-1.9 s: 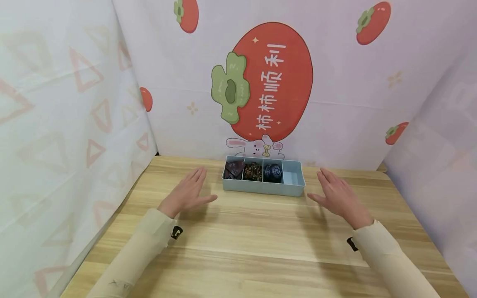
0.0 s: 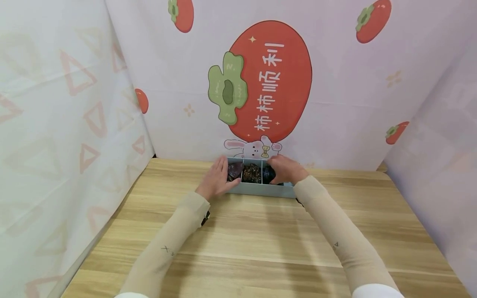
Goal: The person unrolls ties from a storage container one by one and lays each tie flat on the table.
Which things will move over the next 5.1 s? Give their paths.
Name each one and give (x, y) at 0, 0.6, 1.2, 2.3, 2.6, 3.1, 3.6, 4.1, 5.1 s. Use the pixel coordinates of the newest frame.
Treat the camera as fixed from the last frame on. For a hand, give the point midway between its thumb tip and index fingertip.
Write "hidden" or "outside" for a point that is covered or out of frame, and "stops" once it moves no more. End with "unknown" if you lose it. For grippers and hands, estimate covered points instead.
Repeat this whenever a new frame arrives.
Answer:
navy floral tie: (268, 174) (268, 174) (268, 174) (270, 168) (269, 170) (270, 184) (270, 210) (266, 227) (258, 229)
right hand: (268, 176) (269, 179) (268, 179) (270, 172) (268, 174) (273, 190) (274, 211) (269, 228) (265, 231)

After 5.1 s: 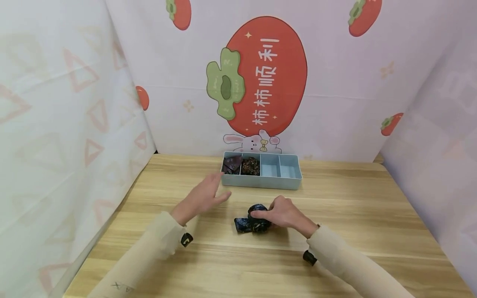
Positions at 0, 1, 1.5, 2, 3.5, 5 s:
navy floral tie: (256, 219) (263, 218) stops
left hand: (227, 182) (245, 224) (247, 225) (246, 226) (235, 221) (231, 220)
right hand: (262, 221) (272, 217) (273, 210) (261, 215) (282, 215) (278, 212)

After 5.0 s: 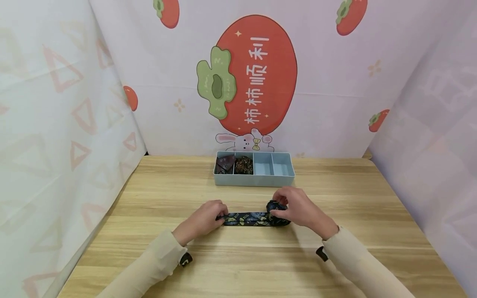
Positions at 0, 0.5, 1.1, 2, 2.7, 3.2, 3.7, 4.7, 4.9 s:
left hand: (225, 220) (222, 220) (216, 222) (216, 222) (213, 221) (213, 221) (210, 221) (203, 222) (203, 222)
right hand: (272, 210) (269, 213) (284, 216) (274, 213) (295, 215) (287, 211) (279, 214) (302, 219) (300, 217)

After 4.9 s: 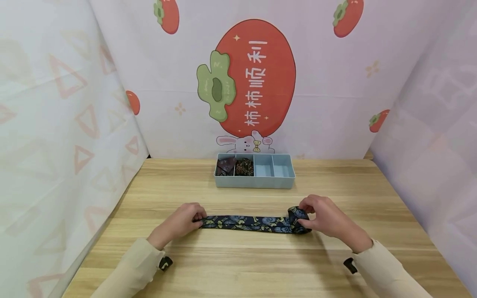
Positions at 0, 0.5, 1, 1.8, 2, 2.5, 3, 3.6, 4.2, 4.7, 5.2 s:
left hand: (203, 223) (203, 223) (201, 222) (198, 223) (198, 223) (194, 223) (191, 223) (191, 223) (183, 224) stops
right hand: (300, 218) (289, 217) (299, 218) (295, 217) (295, 218) (305, 218) (312, 218) (306, 219) (318, 220) (307, 218) (309, 219)

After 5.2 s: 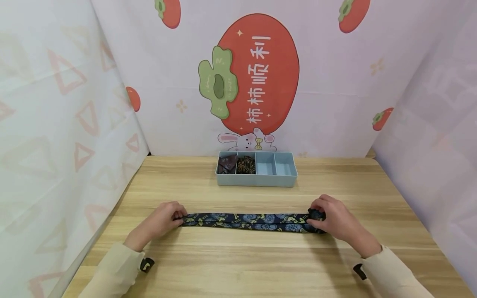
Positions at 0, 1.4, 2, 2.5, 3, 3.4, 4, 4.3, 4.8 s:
left hand: (183, 221) (173, 221) (166, 222) (166, 223) (162, 223) (158, 221) stops
right hand: (311, 218) (313, 217) (328, 217) (314, 217) (325, 216) (331, 216) (324, 217) (337, 216) (344, 214)

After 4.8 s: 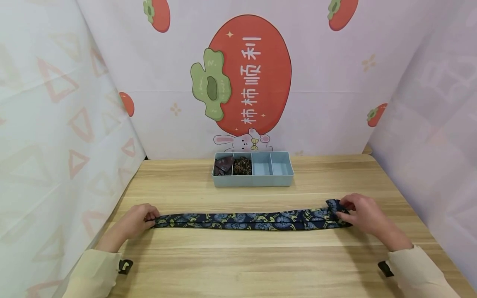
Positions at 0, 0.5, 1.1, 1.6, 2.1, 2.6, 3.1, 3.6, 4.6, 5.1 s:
navy floral tie: (253, 221) (252, 221) (256, 221) (260, 220) (261, 221) (260, 221) (259, 220) (258, 216) (259, 201) (259, 197)
left hand: (155, 224) (155, 224) (155, 223) (154, 223) (154, 223) (154, 224) (155, 223) (156, 218) (161, 203) (164, 198)
right hand: (340, 213) (332, 213) (352, 213) (378, 209) (382, 212) (354, 212) (355, 215) (353, 209) (348, 196) (346, 194)

